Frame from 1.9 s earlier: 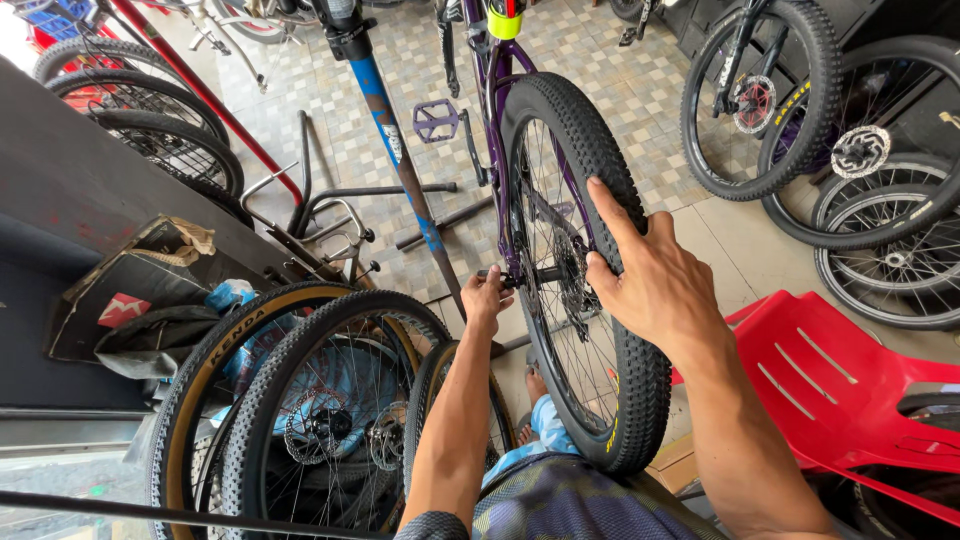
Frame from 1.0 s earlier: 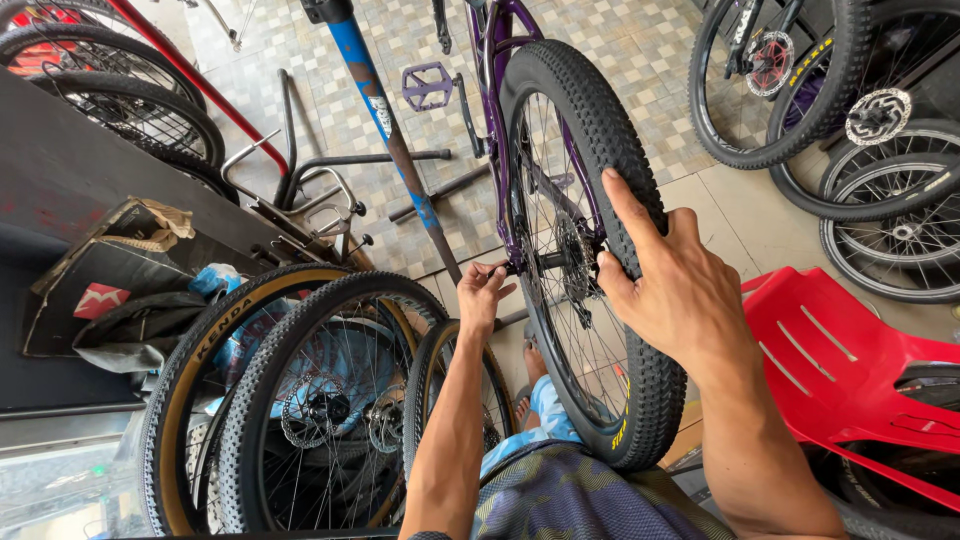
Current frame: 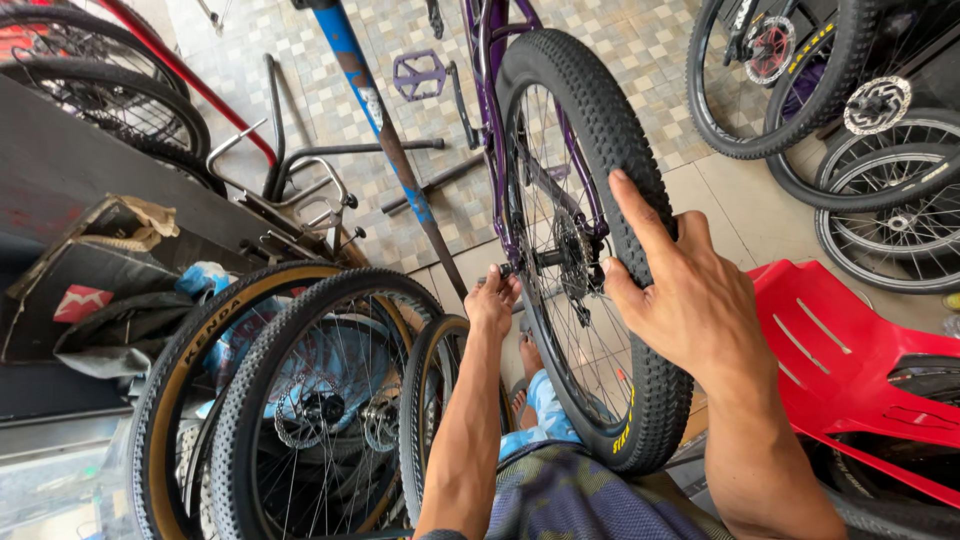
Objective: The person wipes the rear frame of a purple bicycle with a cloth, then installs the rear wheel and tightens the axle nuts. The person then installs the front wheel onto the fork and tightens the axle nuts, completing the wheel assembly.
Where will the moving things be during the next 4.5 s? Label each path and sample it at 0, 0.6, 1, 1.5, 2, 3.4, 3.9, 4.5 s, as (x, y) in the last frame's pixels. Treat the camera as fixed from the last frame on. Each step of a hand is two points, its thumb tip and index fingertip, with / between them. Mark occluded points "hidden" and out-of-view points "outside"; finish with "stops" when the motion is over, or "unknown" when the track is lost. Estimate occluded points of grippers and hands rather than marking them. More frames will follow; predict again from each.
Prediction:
black Maxxis rear wheel with cassette: (591, 252) (591, 258) (586, 268) (524, 264) (519, 271) (520, 274) (522, 264) (527, 259)
left hand: (491, 264)/(497, 271) (497, 263)/(498, 270) (499, 269)/(499, 274) (476, 282)/(486, 279) (477, 282)/(486, 282) (467, 291)/(462, 296) (489, 266)/(491, 268) (487, 267)/(488, 269)
right hand: (612, 267)/(623, 168) (706, 196)/(692, 166) (605, 260)/(602, 259) (600, 248)/(589, 251) (580, 247)/(588, 268) (585, 247)/(578, 263) (586, 245)/(583, 265) (586, 246)/(584, 246)

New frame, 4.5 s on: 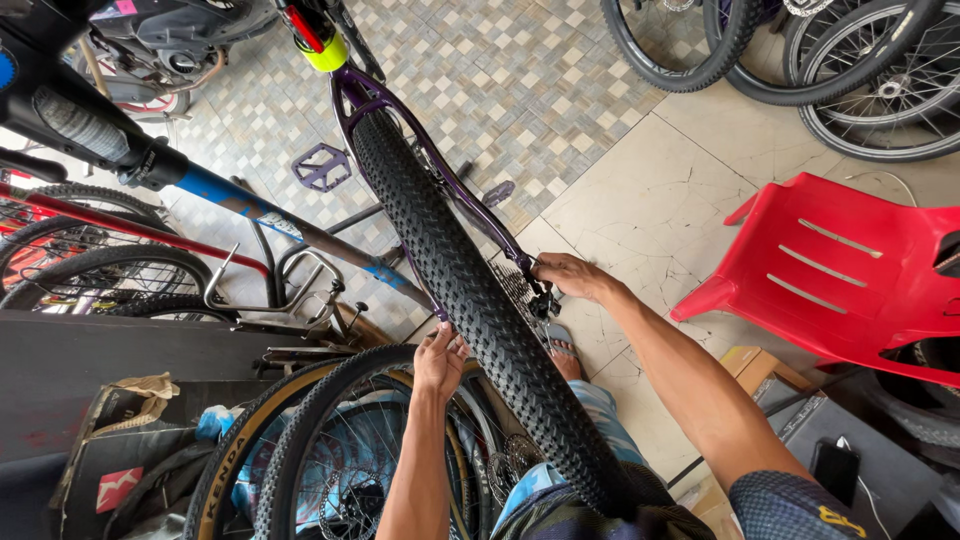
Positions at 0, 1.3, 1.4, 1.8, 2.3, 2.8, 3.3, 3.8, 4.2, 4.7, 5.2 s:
black Maxxis rear wheel with cassette: (480, 303) (563, 274) (564, 269) (569, 263) (574, 263) (536, 281) (480, 301) (472, 287) (477, 297) stops
black rear axle quick-release lever: (442, 320) (469, 322) (468, 318) (472, 317) (470, 320) (483, 319) (479, 325) stops
left hand: (443, 324)/(447, 325) (472, 312)/(474, 312) (474, 311)/(475, 311) (476, 307)/(478, 309) (475, 310)/(477, 312) (455, 315)/(478, 312) (468, 338)/(479, 327) (473, 340)/(478, 335) (475, 337)/(478, 331) (474, 335)/(476, 329) (466, 328)/(468, 327)
right hand: (532, 270)/(534, 269) (571, 250)/(570, 258) (574, 252)/(573, 261) (578, 257)/(581, 264) (580, 257)/(583, 261) (572, 179)/(521, 184) (529, 236)/(495, 247) (536, 229)/(498, 232) (534, 241)/(494, 239) (534, 255)/(495, 241) (530, 258)/(490, 240)

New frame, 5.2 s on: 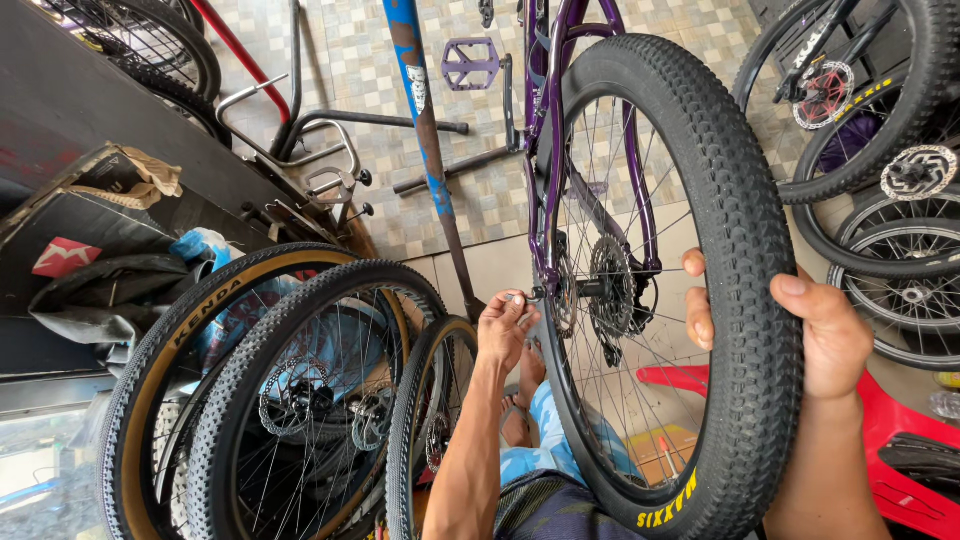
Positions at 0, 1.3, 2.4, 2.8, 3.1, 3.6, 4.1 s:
black Maxxis rear wheel with cassette: (663, 288) (651, 281) (658, 284) (668, 297) (689, 317) (686, 342) (687, 358)
black rear axle quick-release lever: (528, 295) (526, 297) (528, 288) (526, 288) (528, 281) (527, 259) (528, 260)
left hand: (518, 297)/(519, 296) (523, 306)/(520, 303) (519, 289)/(522, 286) (512, 255)/(532, 238) (492, 229)/(535, 239) (503, 197)/(532, 228) (512, 194)/(542, 222)
right hand: (794, 284)/(713, 239) (799, 272)/(717, 230) (816, 279)/(727, 241) (818, 275)/(725, 229) (800, 260)/(713, 231) (775, 209)/(690, 218) (787, 225)/(705, 216)

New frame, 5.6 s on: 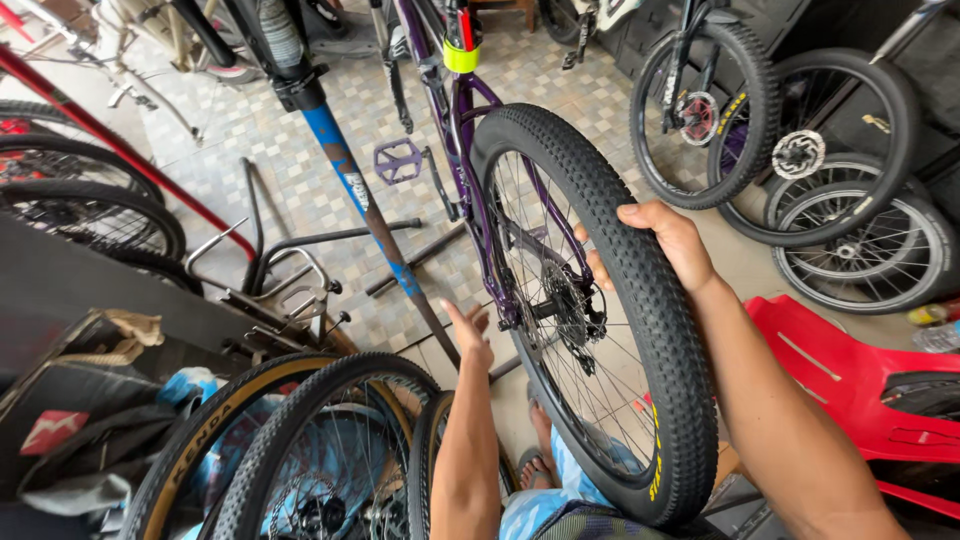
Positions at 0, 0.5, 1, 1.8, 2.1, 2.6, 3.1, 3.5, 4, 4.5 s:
black Maxxis rear wheel with cassette: (588, 312) (604, 324) (584, 329) (605, 289) stops
left hand: (446, 306)/(483, 305) (565, 397)/(570, 400) (589, 386)/(595, 390) (526, 100)/(512, 109) (554, 139)/(550, 140) (495, 409)/(497, 388) (546, 455)/(549, 442) (548, 431)/(550, 420) (578, 409)/(577, 403) (570, 410)/(570, 403)
right hand: (630, 212)/(583, 235) (627, 224)/(592, 229) (670, 244)/(592, 213) (729, 195)/(694, 195) (712, 203)/(680, 203) (632, 255)/(603, 254) (604, 231)/(591, 231) (611, 228)/(596, 228) (621, 222)/(608, 224) (623, 215)/(607, 217)

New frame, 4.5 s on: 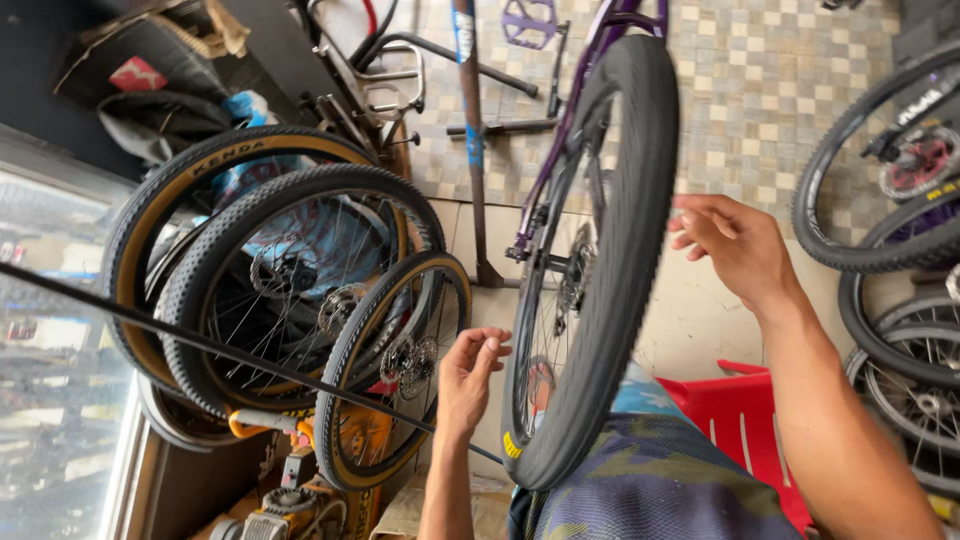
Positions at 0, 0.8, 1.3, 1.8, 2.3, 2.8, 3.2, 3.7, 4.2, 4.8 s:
black Maxxis front wheel: (906, 293) (906, 293) (906, 293) (906, 293) outside outside outside outside outside outside
left hand: (494, 340)/(501, 335) outside outside outside outside outside outside outside outside outside
right hand: (689, 214)/(675, 204) (935, 186)/(905, 167) outside outside outside outside outside outside unknown

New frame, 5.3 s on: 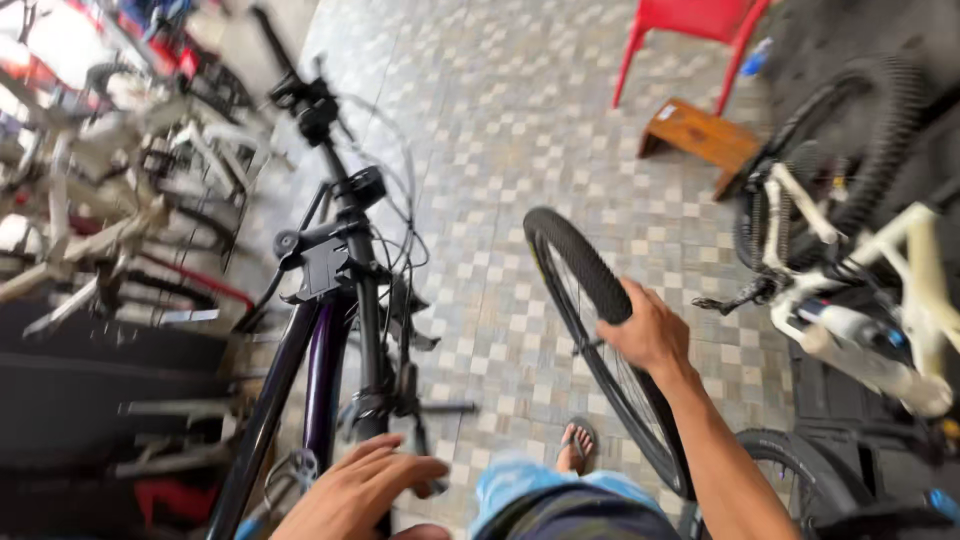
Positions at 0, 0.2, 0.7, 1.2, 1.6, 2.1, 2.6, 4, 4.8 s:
black Maxxis front wheel: (607, 348) (583, 306) (525, 250) (442, 204) (432, 183) (421, 181) (391, 264) (413, 333) (433, 320)
left hand: (425, 521)/(425, 480) (395, 506)/(385, 481) (446, 497)/(411, 508) (464, 309)/(421, 355) (360, 224)/(358, 253) (388, 206)/(400, 228) (379, 194)/(394, 224) (413, 339)/(414, 348) (444, 334)/(436, 331)
right hand: (601, 334)/(621, 287) (573, 279)/(580, 237) (522, 236)/(503, 202) (439, 197)/(420, 191) (424, 188)/(404, 188) (419, 192)/(395, 197) (405, 268)/(380, 278) (415, 303)/(413, 316) (381, 316)/(360, 325)

